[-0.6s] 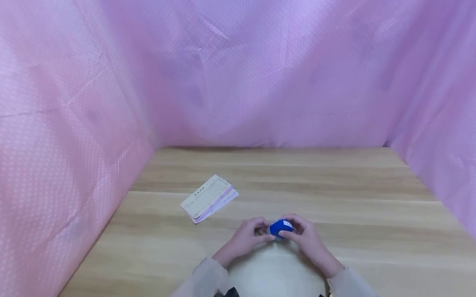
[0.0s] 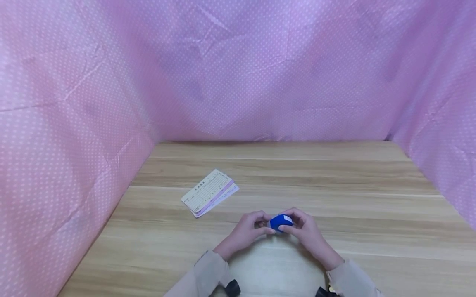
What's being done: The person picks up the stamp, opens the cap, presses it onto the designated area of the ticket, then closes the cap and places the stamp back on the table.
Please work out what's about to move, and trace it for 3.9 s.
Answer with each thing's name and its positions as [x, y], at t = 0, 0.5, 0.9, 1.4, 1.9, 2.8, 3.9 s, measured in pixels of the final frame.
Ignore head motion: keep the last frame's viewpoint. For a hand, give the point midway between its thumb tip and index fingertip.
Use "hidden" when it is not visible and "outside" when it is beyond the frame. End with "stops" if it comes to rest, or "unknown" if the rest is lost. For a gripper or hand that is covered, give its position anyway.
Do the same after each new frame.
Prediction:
blue stamp with white label: [281, 223] [281, 223] [282, 223] [285, 220] [296, 211] [320, 204] [323, 204]
right hand: [279, 223] [278, 225] [278, 224] [281, 220] [293, 211] [318, 204] [322, 203]

